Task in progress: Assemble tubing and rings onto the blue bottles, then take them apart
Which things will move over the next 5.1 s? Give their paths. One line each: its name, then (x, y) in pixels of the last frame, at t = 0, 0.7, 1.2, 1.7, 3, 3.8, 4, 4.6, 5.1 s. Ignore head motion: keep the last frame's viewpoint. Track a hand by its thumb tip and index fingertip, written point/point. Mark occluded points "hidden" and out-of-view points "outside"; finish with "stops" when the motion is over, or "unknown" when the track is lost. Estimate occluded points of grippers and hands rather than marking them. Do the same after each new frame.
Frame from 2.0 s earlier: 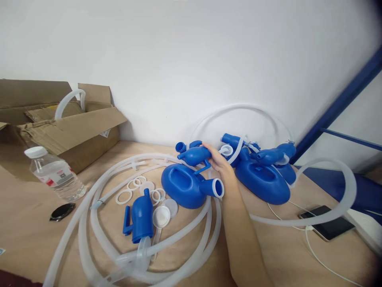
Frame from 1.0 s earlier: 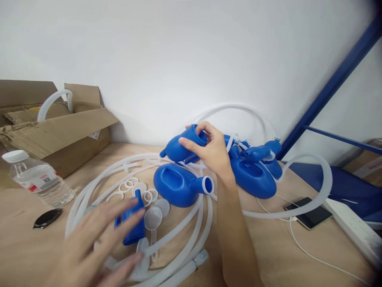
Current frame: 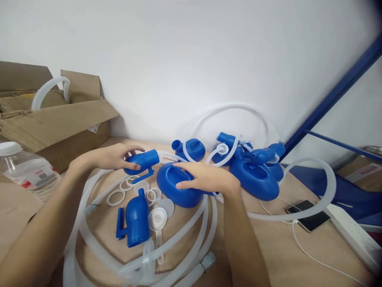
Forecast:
blue funnel attachment with handle: (142, 162) (144, 170) (151, 169) (149, 150) (195, 136) stops
blue oval bottle: (179, 187) (179, 180) (201, 185) (207, 181) (209, 182) (212, 183) (215, 184) (148, 147) (125, 142)
white plastic ring: hidden (211, 171) (214, 147) (224, 145) (233, 149) (237, 150) (234, 148) (185, 137) (173, 146)
left hand: (142, 167)/(146, 151) (146, 170)/(143, 160) (148, 176)/(153, 161) (149, 157)/(149, 144) (193, 141)/(199, 129) (201, 142)/(193, 125) (199, 140)/(194, 124) (152, 164)/(151, 132) (138, 155)/(132, 142)
right hand: (177, 185)/(169, 164) (204, 176)/(198, 158) (203, 148)/(213, 157) (215, 146)/(217, 149) (219, 148)/(214, 146) (220, 150)/(216, 146) (218, 147)/(218, 143) (174, 146)/(182, 151) (168, 153)/(175, 160)

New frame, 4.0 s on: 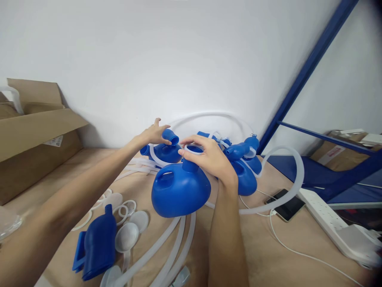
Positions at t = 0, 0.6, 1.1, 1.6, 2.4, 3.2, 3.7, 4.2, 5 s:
blue oval bottle: (181, 190) (96, 159) (75, 156) (83, 157) (75, 157) (51, 162) (50, 163) (60, 175) (88, 191)
white plastic ring: (193, 149) (143, 143) (139, 154) (141, 155) (142, 154) (141, 195) (136, 192) stops
blue funnel attachment with handle: (99, 245) (99, 245) (99, 245) (99, 245) (99, 245) (99, 245) (97, 242) (105, 199) (104, 150)
left hand: (174, 143)/(170, 126) (106, 178)/(109, 140) (96, 168)/(87, 154) (103, 169)/(95, 155) (103, 167)/(98, 159) (84, 158)/(71, 146) (83, 155)/(68, 142) (81, 143)/(70, 140) (98, 139)/(117, 152)
right hand: (180, 150)/(181, 145) (122, 155)/(136, 159) (124, 163)/(134, 169) (128, 159)/(139, 165) (132, 146)/(141, 160) (135, 191)/(141, 189) outside/(77, 263) (108, 210)/(96, 210) (109, 176)/(96, 181)

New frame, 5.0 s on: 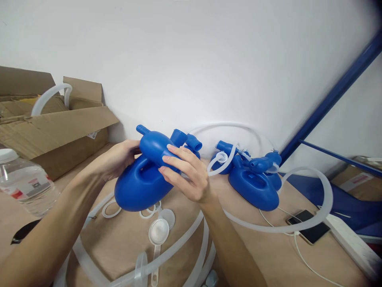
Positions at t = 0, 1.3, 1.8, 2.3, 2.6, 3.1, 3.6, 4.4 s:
blue oval bottle: (143, 183) (116, 157) (122, 154) (128, 152) stops
blue funnel attachment with handle: (160, 149) (112, 131) (127, 131) stops
blue oval bottle: (222, 163) (222, 163) (219, 172) (216, 179) stops
blue funnel attachment with handle: (226, 147) (226, 147) (226, 147) (227, 162) (225, 163) stops
translucent tube with cap: (310, 222) (310, 222) (310, 222) (320, 253) (315, 255) stops
left hand: (154, 139)/(162, 152) (124, 144)/(100, 126) unknown
right hand: (166, 173)/(158, 176) (227, 156)/(227, 154) unknown

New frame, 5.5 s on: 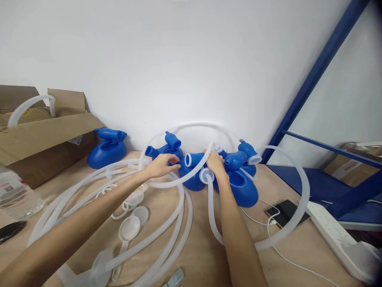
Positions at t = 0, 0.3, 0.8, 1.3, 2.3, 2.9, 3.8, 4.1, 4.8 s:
blue oval bottle: (194, 177) (194, 177) (194, 177) (194, 177) (189, 175) (188, 175) (186, 172) (186, 172) (191, 170)
blue funnel attachment with handle: (198, 159) (197, 160) (194, 160) (198, 159) (189, 158) (188, 159) (188, 155) stops
translucent tube with cap: (275, 239) (275, 239) (275, 239) (275, 239) (275, 239) (275, 239) (275, 239) (275, 239) (232, 275)
long translucent tube: (188, 124) (188, 124) (191, 134) stops
left hand: (180, 167)/(179, 164) (198, 158)/(190, 165) (165, 178)/(163, 176) (195, 165)/(193, 150) (185, 163)/(185, 154) (184, 162)/(184, 153) (185, 156)/(182, 149) (187, 159)/(185, 148) (194, 177)/(197, 171)
right hand: (206, 150)/(202, 156) (206, 150)/(202, 156) (204, 151)/(200, 154) (214, 152)/(209, 153) (199, 159)/(200, 153) (198, 159)/(200, 159) (199, 171)/(196, 163) (195, 188)/(193, 166) (189, 176)/(192, 167)

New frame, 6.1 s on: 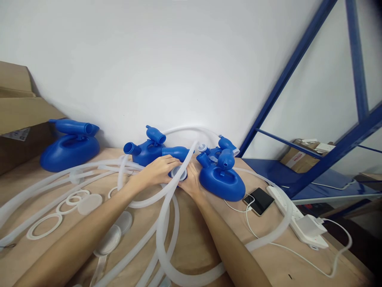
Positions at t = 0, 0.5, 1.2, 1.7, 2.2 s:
left hand: (181, 183)/(184, 166) (169, 158)/(172, 144) (172, 155)/(169, 140) (177, 165)/(184, 162) (184, 181)/(190, 172)

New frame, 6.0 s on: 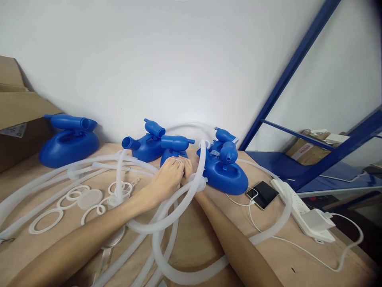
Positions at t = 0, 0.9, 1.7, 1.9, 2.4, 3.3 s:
blue oval bottle: (172, 159) (186, 158) (181, 157) (178, 158) stops
translucent tube with cap: (215, 269) (215, 269) (215, 269) (215, 269) (216, 265) outside
white plastic ring: (179, 162) (176, 159) (131, 165) (107, 175) hidden hidden
long translucent tube: (176, 125) (176, 125) (176, 125) (176, 125) (176, 125) (156, 126)
left hand: (176, 173)/(182, 173) (175, 161)/(175, 166) (126, 174)/(122, 172) (107, 184)/(101, 184) (101, 188)/(97, 194) (144, 158)/(153, 147)
right hand: (176, 166)/(173, 160) (178, 164)/(174, 155) (170, 162)/(174, 151) (171, 161)/(175, 150) (173, 173)/(175, 159) (224, 172)/(224, 181)

